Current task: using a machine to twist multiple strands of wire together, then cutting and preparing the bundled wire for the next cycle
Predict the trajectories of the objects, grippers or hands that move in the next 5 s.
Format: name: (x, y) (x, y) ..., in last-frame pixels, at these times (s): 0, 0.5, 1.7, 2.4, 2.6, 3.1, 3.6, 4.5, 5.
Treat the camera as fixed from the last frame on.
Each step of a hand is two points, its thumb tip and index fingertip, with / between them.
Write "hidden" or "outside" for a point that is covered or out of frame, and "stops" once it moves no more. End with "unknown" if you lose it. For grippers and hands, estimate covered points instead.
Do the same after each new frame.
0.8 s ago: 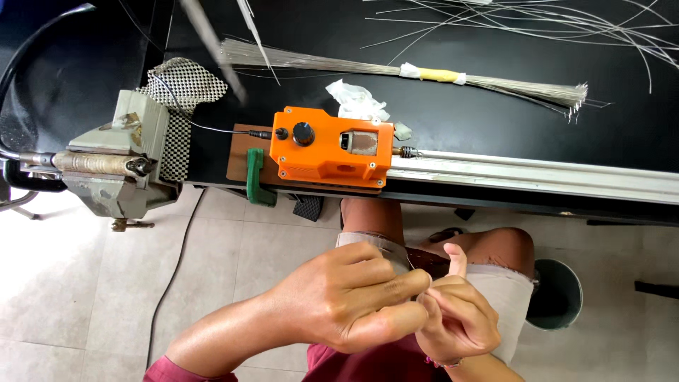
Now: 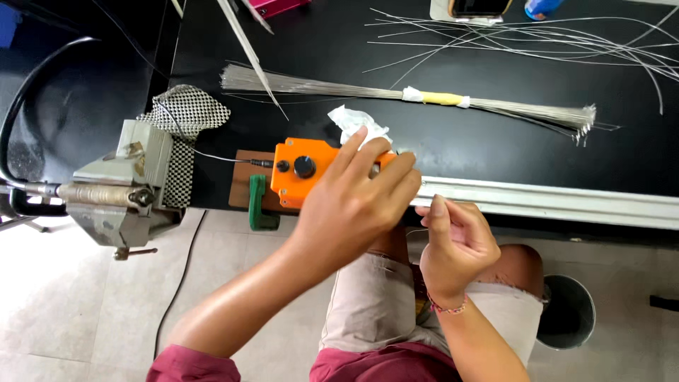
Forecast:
thin wire strand: hidden hidden hidden hidden hidden hidden hidden (412, 242) (428, 251)
left hand: (399, 171)/(400, 181) (404, 174)/(430, 148) (399, 176)/(403, 186) (386, 193)/(391, 214) (389, 196)/(389, 206) (378, 199)/(374, 205) (387, 247)/(408, 230) (371, 290)/(389, 286) (404, 306)/(407, 281)
right hand: (436, 200)/(435, 204) (432, 193)/(430, 201) (427, 199)/(426, 209) (427, 204)/(432, 218) (425, 204)/(429, 217) (426, 203)/(429, 212) (428, 214)/(432, 208) (402, 291)/(402, 280) (415, 326)/(413, 320)

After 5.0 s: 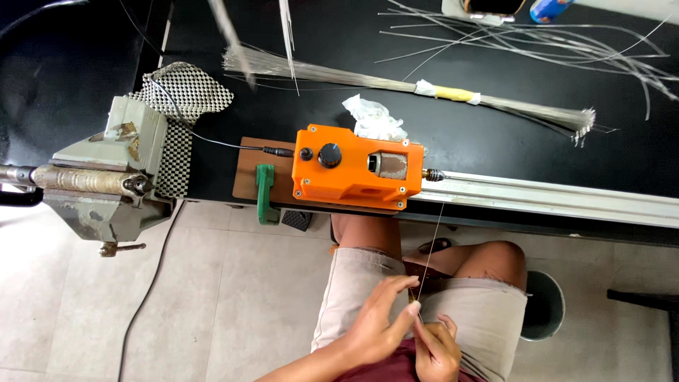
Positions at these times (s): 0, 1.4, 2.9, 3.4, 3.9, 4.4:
thin wire strand: (432, 249) (415, 238) (433, 249) (441, 266) (437, 256) (424, 229)
left hand: (414, 305)/(415, 279) (394, 285)/(402, 280) (413, 318)/(420, 287) (436, 332)/(443, 326) (395, 324)/(407, 300) (647, 241)/(646, 271)
right hand: (416, 325)/(415, 319) (451, 147)/(459, 141) (428, 311)/(430, 303) (435, 324)/(446, 307) (428, 319)/(436, 314) (393, 328)/(392, 331)

